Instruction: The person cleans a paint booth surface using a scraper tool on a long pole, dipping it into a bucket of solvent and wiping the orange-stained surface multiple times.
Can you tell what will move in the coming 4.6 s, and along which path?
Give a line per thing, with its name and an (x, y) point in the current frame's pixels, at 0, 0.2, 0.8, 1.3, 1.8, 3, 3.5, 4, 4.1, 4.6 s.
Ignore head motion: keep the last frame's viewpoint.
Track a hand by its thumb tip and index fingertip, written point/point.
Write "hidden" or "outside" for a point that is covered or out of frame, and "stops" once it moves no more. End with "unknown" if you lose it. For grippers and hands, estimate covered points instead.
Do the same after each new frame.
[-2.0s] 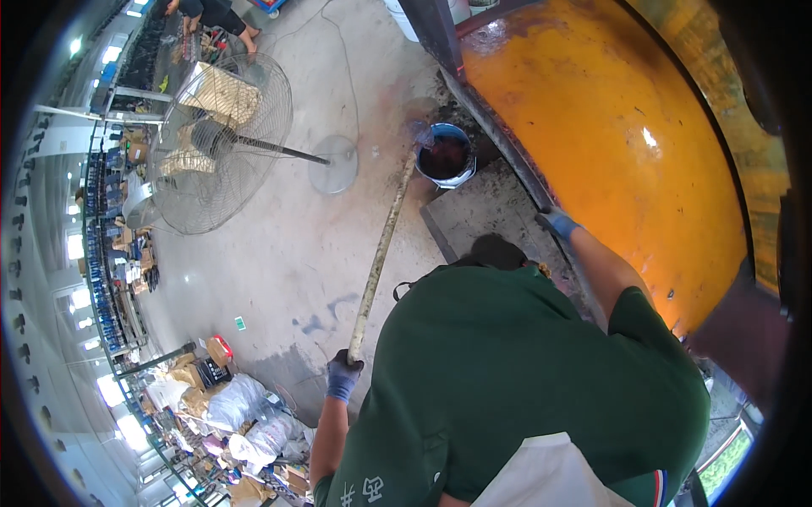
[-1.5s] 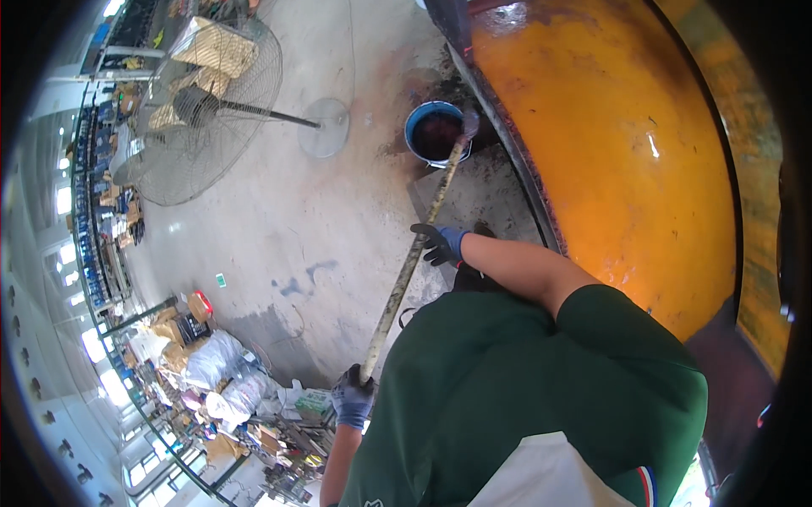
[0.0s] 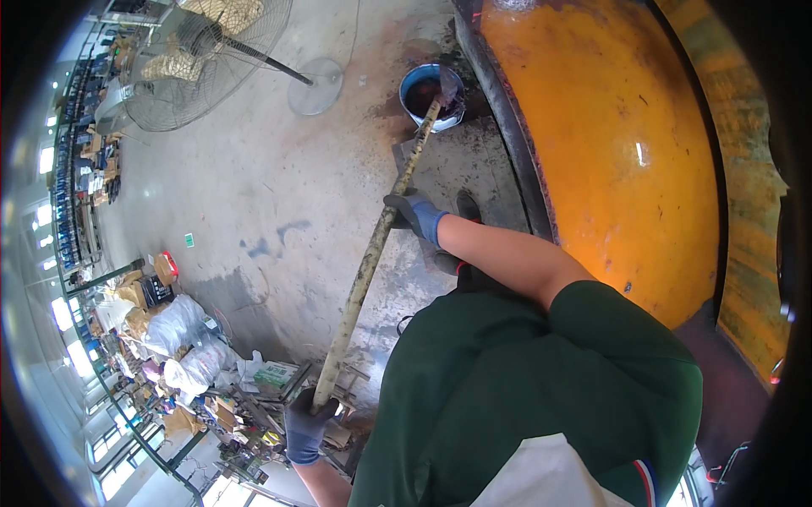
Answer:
long-handled skimmer pole: (381, 234) (374, 233) (413, 251) (402, 251) (381, 243) (403, 246) (394, 237) (368, 256) (357, 246) (396, 238)
left hand: (335, 402)/(326, 398) (336, 404)/(333, 401) (361, 371)/(345, 360) (352, 385)/(336, 376) (330, 396)/(320, 385) (340, 369)/(326, 358) (337, 360)/(319, 350) (308, 413)/(285, 399) (310, 406)/(289, 394) (323, 374)/(311, 361)
right hand: (385, 198)/(387, 198) (377, 197)/(384, 195) (434, 191)/(437, 196) (415, 187)/(420, 191) (387, 187)/(393, 192) (421, 197)/(427, 201) (412, 188)/(417, 192) (388, 193)/(392, 197) (376, 178)/(379, 184) (419, 177)/(422, 183)

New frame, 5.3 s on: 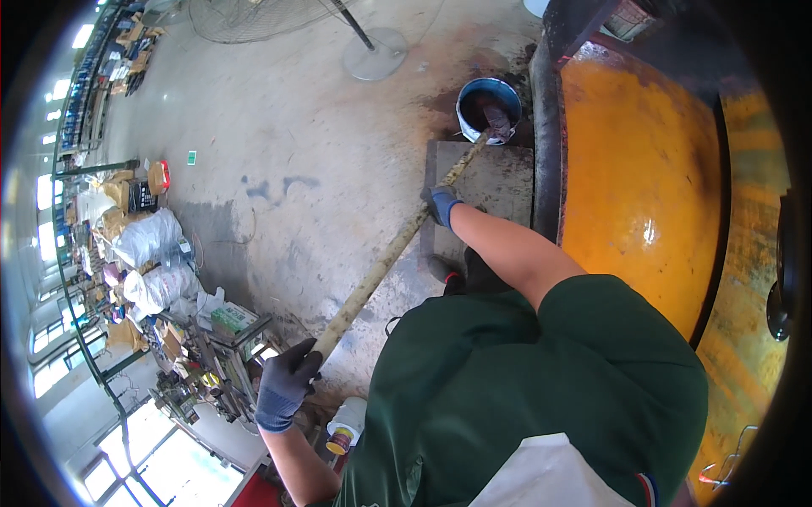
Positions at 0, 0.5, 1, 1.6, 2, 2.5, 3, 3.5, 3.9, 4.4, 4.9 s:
long-handled skimmer pole: (406, 234) (403, 228) (398, 227) (428, 221) (419, 233) (396, 214) (392, 225) (403, 237) (422, 240) (426, 250) (409, 255)
left hand: (318, 356)/(315, 343) (289, 348)/(280, 335) (273, 354)/(274, 351) (341, 337)/(328, 324) (343, 347)/(337, 341) (321, 359)/(308, 348) (281, 378)/(280, 371) (296, 384)/(288, 375) (343, 372)/(347, 366) (379, 372)/(378, 372) (370, 367)/(363, 364)
right hand: (423, 186)/(426, 190) (435, 177)/(435, 182) (430, 169)/(433, 173) (443, 176)/(449, 183) (435, 190)/(440, 193) (407, 169)/(414, 173) (405, 176)/(411, 186) (409, 214)/(407, 213) (423, 211)/(427, 211) (422, 230)/(427, 233) (411, 228)/(411, 231)

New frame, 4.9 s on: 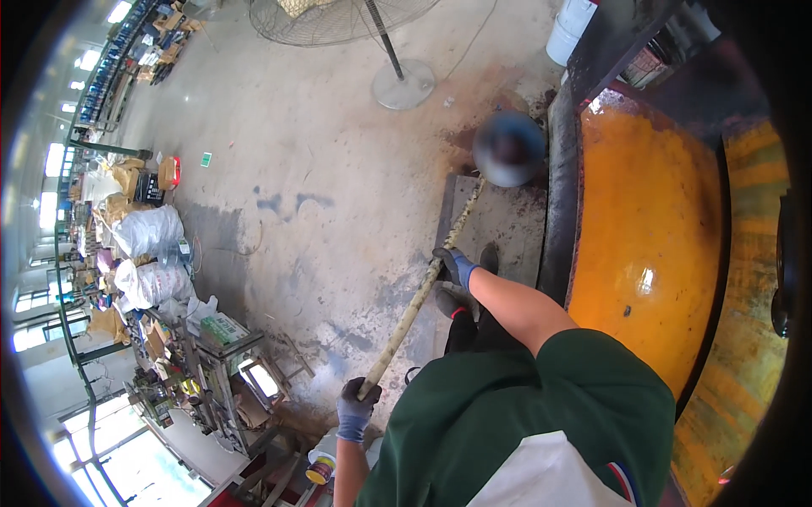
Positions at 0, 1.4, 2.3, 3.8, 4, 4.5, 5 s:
long-handled skimmer pole: (431, 275) (417, 269) (420, 289) (400, 282) (422, 253) (439, 263) (608, 253)
left hand: (379, 388)/(371, 384) (380, 381)/(376, 375) (371, 423)/(361, 412) (364, 426)/(350, 415) (374, 392)/(358, 379) (297, 363)/(285, 348) (348, 211)/(340, 185)
right hand: (433, 250)/(432, 254) (417, 242)/(422, 245) (415, 277)/(417, 280) (393, 266)/(396, 272) (420, 228)/(422, 233) (453, 229)/(449, 233) (602, 163)/(589, 165)

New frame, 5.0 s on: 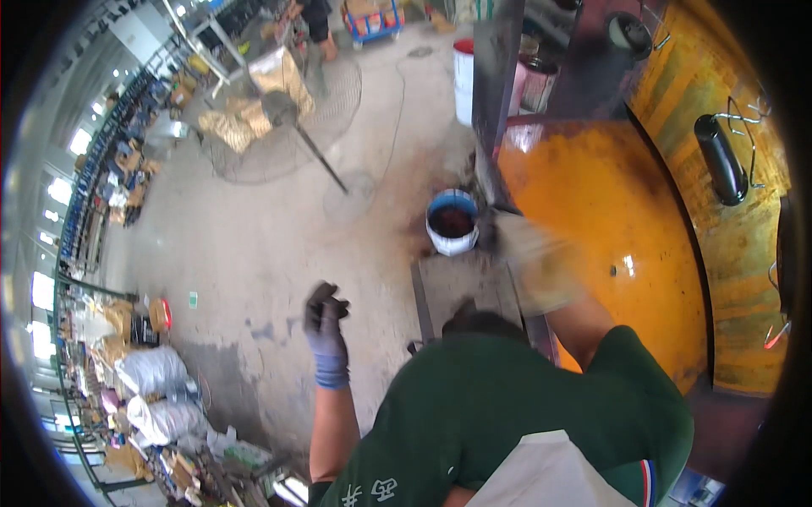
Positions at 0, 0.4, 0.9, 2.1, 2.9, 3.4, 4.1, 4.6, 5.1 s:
long-handled skimmer pole: (533, 260) (643, 229) (647, 268) (645, 285) (642, 288) (647, 289) (665, 260) (563, 256) (550, 316)
left hand: (331, 301)/(321, 286) (397, 213)/(388, 196) (445, 26)/outside (467, 6)/outside outside outside outside (497, 140)/(501, 88) (469, 228)/(482, 220)
right hand: (499, 199)/(489, 206) (632, 208)/(619, 208) (655, 256)/(643, 250) (652, 273)/(641, 268) (650, 278)/(644, 284) (649, 275)/(643, 279) (659, 248)/(653, 259) (597, 276)/(585, 277) (552, 311)/(549, 311)

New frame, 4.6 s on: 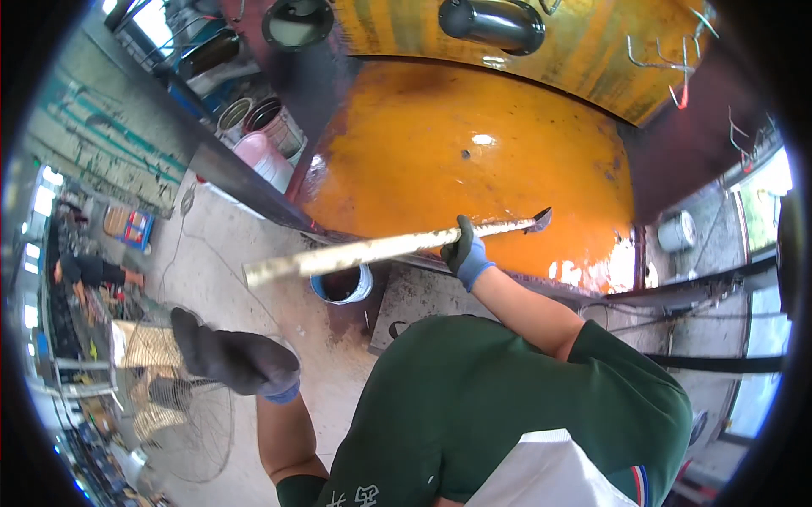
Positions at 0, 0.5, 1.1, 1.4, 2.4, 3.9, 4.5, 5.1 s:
long-handled skimmer pole: (425, 240) (469, 281) (441, 267) (429, 248) (516, 206) (586, 194) (612, 233) (613, 223)
left hand: (249, 329)/(210, 303) (346, 318)/(347, 302) (354, 365)/(346, 358) (380, 357)/(372, 354) (426, 275)/(421, 265) (555, 224)/(544, 216) (363, 342)/(355, 345) (379, 352)/(376, 352)
right hand: (462, 217)/(456, 229) (471, 269)/(469, 272) (432, 266)/(434, 269) (421, 249)/(421, 252) (508, 207)/(504, 209) (571, 200)/(571, 202) (599, 244)/(601, 246) (603, 239)/(605, 241)

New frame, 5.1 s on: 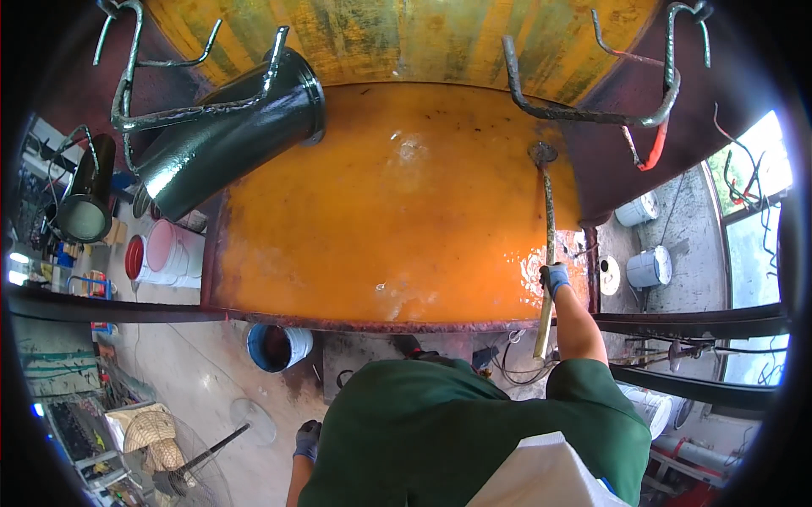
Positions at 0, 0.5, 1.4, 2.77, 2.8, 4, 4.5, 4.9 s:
long-handled skimmer pole: (551, 247) (518, 230) (424, 279) (351, 342) (348, 346) (344, 373) (348, 366) (345, 364)
left hand: (319, 426)/(317, 424) (322, 439)/(321, 436) (346, 430)/(323, 420) (394, 356)/(396, 354) (394, 360)/(395, 356) (354, 355)/(356, 353) stops
right hand: (540, 268)/(543, 270) (518, 258)/(522, 257) (492, 359)/(495, 352) (512, 435)/(512, 419) (512, 436)/(512, 421) (478, 406)/(467, 385) (462, 404)/(451, 382) (457, 407)/(447, 385)

